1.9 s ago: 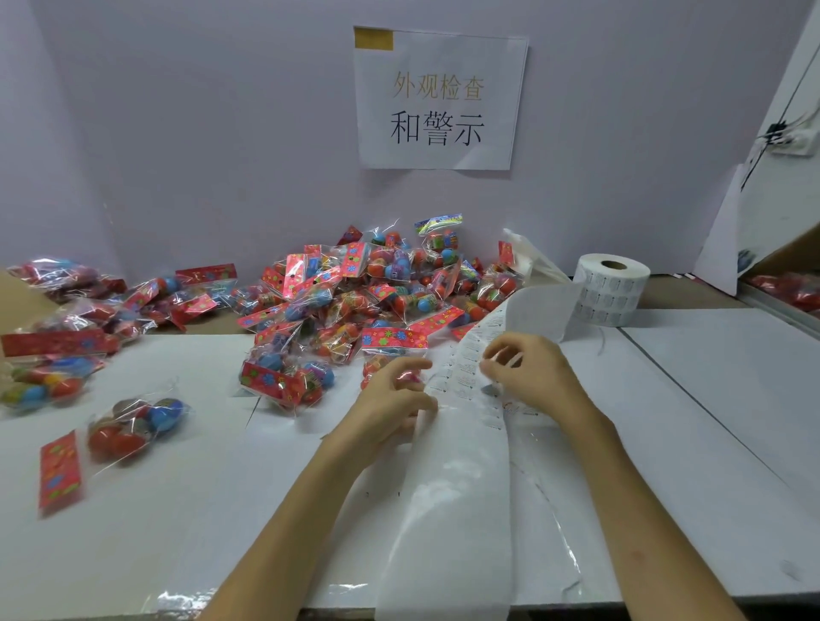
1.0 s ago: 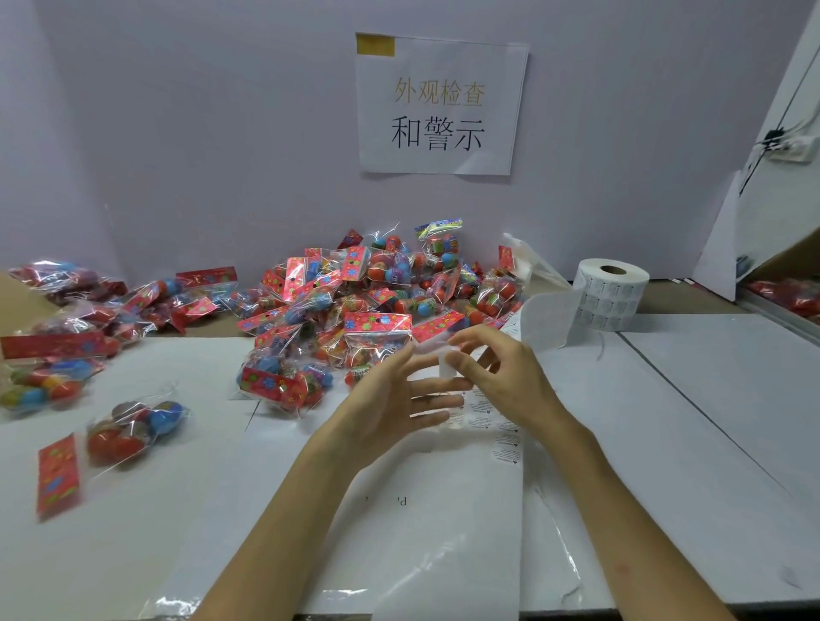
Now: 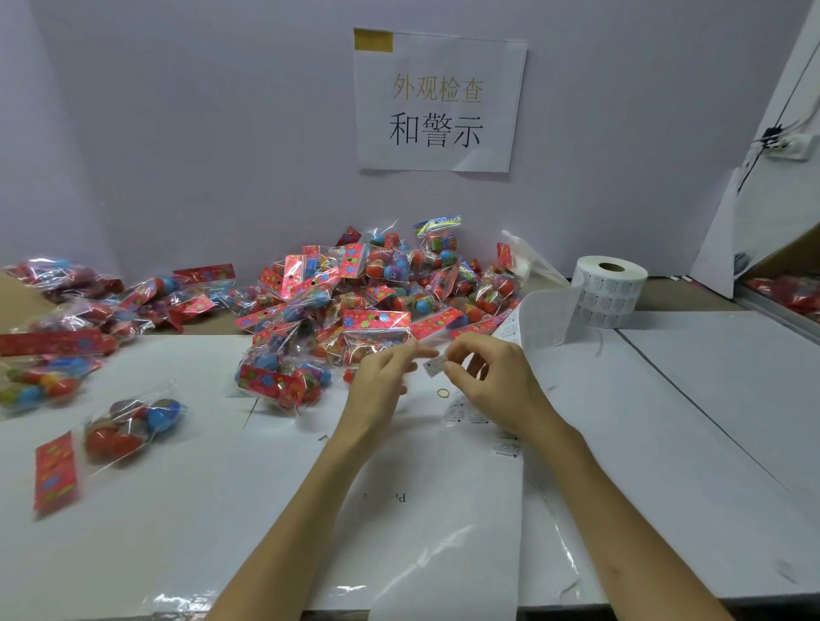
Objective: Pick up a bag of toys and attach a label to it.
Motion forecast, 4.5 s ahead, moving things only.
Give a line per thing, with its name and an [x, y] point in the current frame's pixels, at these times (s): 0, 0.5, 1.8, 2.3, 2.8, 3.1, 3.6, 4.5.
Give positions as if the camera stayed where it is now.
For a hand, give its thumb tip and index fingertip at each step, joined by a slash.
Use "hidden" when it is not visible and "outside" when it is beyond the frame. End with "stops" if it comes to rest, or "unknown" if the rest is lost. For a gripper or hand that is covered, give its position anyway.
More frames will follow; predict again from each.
clear bag of toy eggs with red header: [375, 342] [375, 342] [375, 342] [377, 350] [416, 353] [431, 336] [391, 349] [351, 331]
small white label: [434, 365] [436, 341] [449, 325] [455, 316] [463, 331] [468, 306] [431, 317] [396, 341]
left hand: [414, 331]/[439, 342] [415, 337]/[435, 343] [388, 339]/[400, 328] [383, 356]/[362, 329] [381, 358]/[372, 346] [401, 339]/[402, 340] [402, 349]/[402, 350] [379, 342]/[379, 340]
right hand: [443, 363]/[442, 365] [444, 358]/[439, 335] [459, 330]/[448, 330] [428, 356]/[452, 312] [436, 356]/[462, 331] [440, 357]/[471, 309] [424, 371]/[431, 318] [427, 365]/[400, 342]

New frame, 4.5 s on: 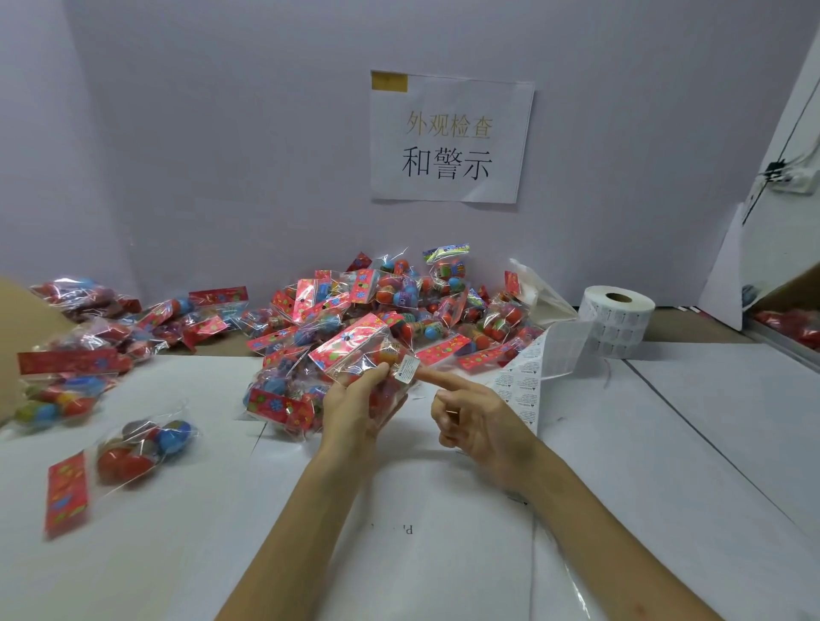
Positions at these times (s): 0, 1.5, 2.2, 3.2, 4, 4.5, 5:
clear bag of toy eggs with red header: [369, 365] [376, 369] [403, 365] [409, 362] [397, 358] [402, 362] [409, 366]
small white label: [406, 369] [417, 369] [437, 392] [441, 393] [429, 389] [433, 394] [438, 394]
left hand: [389, 368]/[388, 366] [398, 372]/[399, 368] [421, 373]/[415, 373] [442, 407]/[412, 368] [421, 375]/[406, 365] [424, 380]/[407, 365] [430, 382]/[416, 370]
right hand: [436, 394]/[410, 369] [436, 404]/[434, 348] [434, 379]/[436, 369] [447, 376]/[443, 374] [433, 391]/[433, 366] [421, 404]/[433, 376] [418, 395]/[431, 384]

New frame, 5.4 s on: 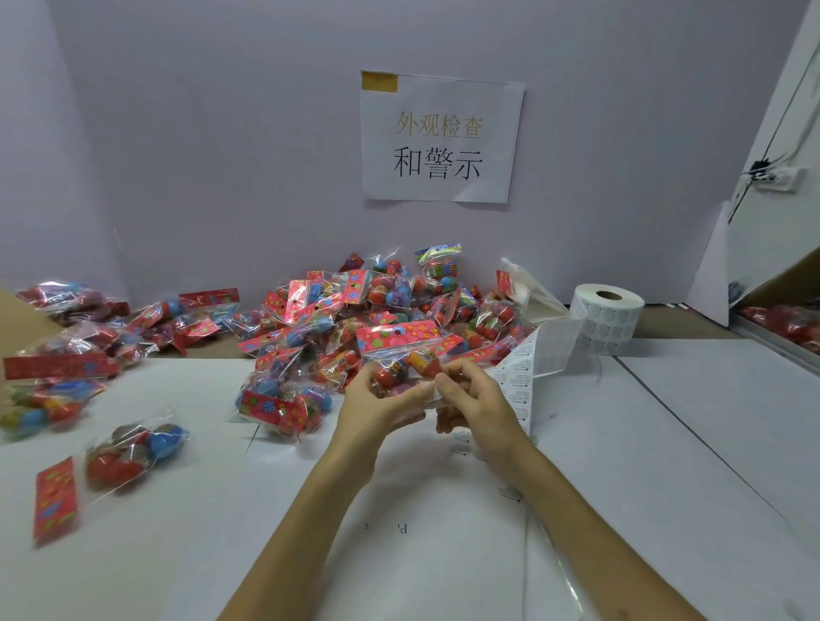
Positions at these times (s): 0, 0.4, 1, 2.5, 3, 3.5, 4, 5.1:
clear bag of toy eggs with red header: [405, 365] [410, 366] [431, 392] outside hidden hidden hidden hidden
clear bag of toy eggs with red header: [425, 338] [425, 338] [425, 338] [425, 338] [425, 338] [425, 338] [408, 341] [413, 363]
left hand: [434, 383]/[414, 365] [438, 413]/[417, 369] [433, 382]/[437, 388] [408, 381]/[410, 392] [419, 385]/[433, 396] [429, 391]/[438, 399] [422, 393]/[431, 393] [427, 374]/[421, 369]
right hand: [434, 376]/[433, 383] [454, 367]/[438, 378] [441, 378]/[440, 383] [648, 349]/[637, 337] [503, 369]/[488, 367] [425, 366]/[411, 314] [417, 348]/[406, 329] [431, 372]/[425, 344]

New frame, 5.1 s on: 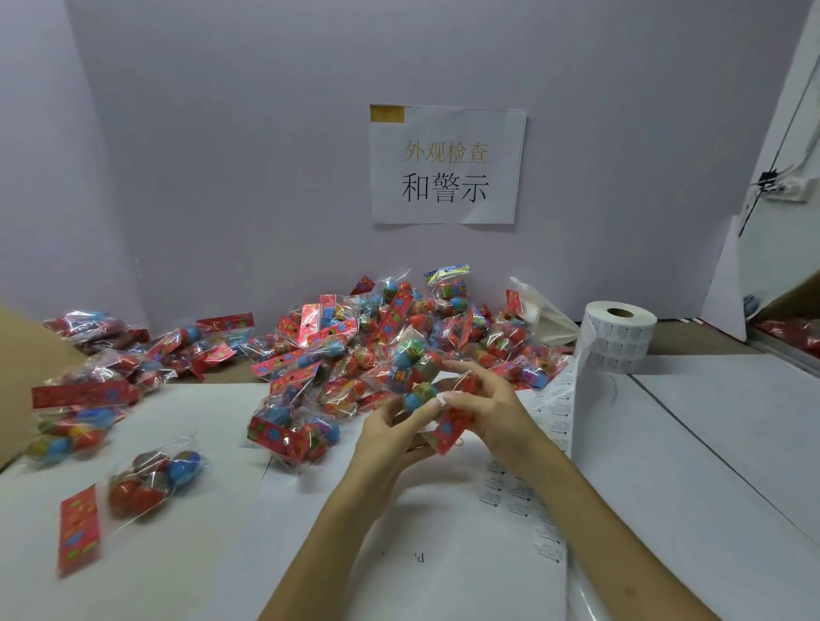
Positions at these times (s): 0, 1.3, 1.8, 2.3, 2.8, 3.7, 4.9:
clear bag of toy eggs with red header: [425, 387] [437, 402] [435, 401] [442, 378] [413, 399] [400, 423] [400, 423]
long white strip of label backing paper: [510, 499] [510, 499] [510, 499] [510, 499] [506, 504] [491, 468] [471, 483]
left hand: [441, 398]/[434, 393] [434, 426]/[441, 417] [407, 398]/[408, 384] [395, 379]/[400, 384] [412, 396]/[384, 377] [463, 417]/[452, 410] [451, 444]/[460, 450]
right hand: [444, 395]/[437, 367] [452, 382]/[445, 396] [466, 376]/[452, 387] [460, 382]/[445, 377] [539, 379]/[564, 342] [511, 372]/[497, 367] [452, 431]/[450, 422]

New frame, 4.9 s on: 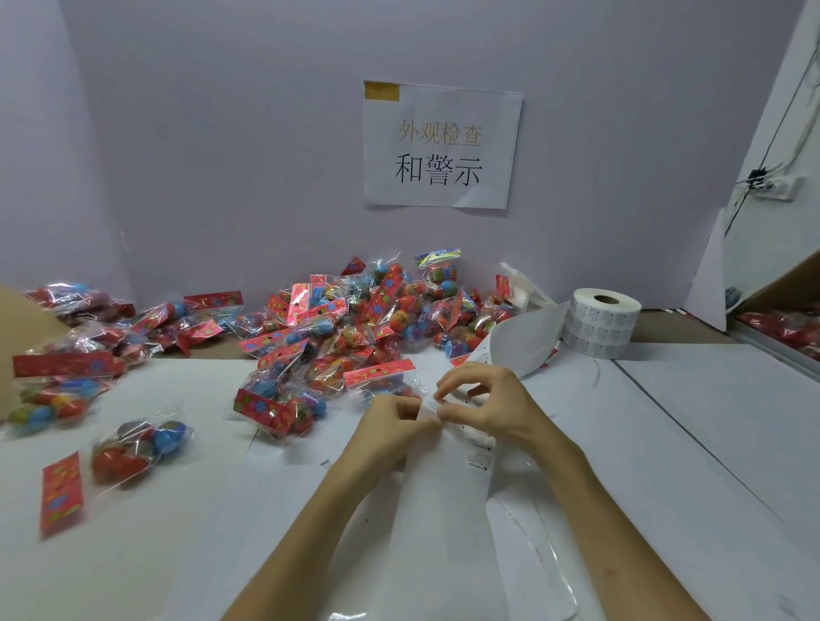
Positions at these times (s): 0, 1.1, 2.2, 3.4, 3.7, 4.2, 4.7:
clear bag of toy eggs with red header: [384, 389] [384, 389] [384, 389] [392, 407] [402, 374] [402, 358] [401, 358]
small white label: hidden [439, 405] [435, 374] [432, 354] [447, 332] [459, 323] [458, 331]
left hand: [436, 419]/[444, 425] [444, 433]/[452, 425] [431, 387]/[443, 374] [376, 378]/[376, 367] [385, 376]/[385, 365] [423, 374]/[410, 370] [415, 382]/[406, 368]
right hand: [437, 406]/[436, 397] [442, 405]/[440, 405] [426, 397]/[429, 370] [416, 412]/[429, 352] [424, 402]/[442, 336] [433, 376]/[460, 328] [432, 375]/[458, 332]

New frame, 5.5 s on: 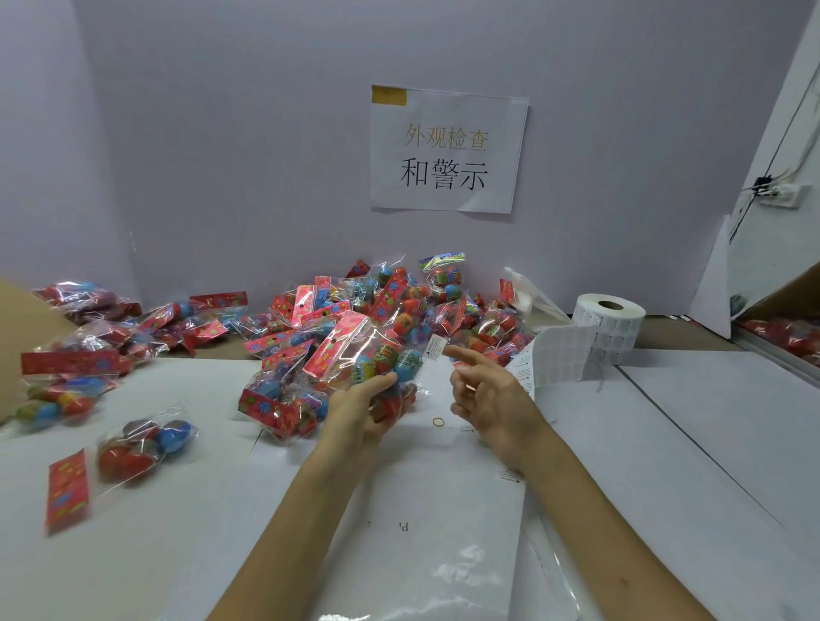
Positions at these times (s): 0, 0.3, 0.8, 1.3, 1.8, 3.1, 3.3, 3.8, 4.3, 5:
clear bag of toy eggs with red header: [369, 365] [368, 364] [367, 365] [365, 366] [393, 354] [406, 363] [405, 362] [406, 361] [425, 371] [419, 406]
small white label: [436, 346] [416, 358] [415, 358] [409, 362] [432, 378] [436, 383] [434, 385] [435, 387] [446, 417] [444, 441]
left hand: [398, 380]/[395, 375] [399, 378]/[401, 373] [400, 377]/[399, 375] [397, 379]/[397, 375] [408, 374]/[408, 366] [438, 383]/[415, 367] [435, 391]/[411, 366] [434, 382]/[414, 363] [433, 401]/[428, 379] [406, 376]/[409, 382]
right hand: [452, 371]/[439, 350] [444, 380]/[422, 356] [441, 378]/[420, 358] [432, 390]/[417, 361] [427, 373]/[424, 364] [439, 371]/[432, 383] [441, 373]/[432, 385] [436, 374]/[432, 383] [433, 371]/[426, 375] [422, 387]/[422, 404]

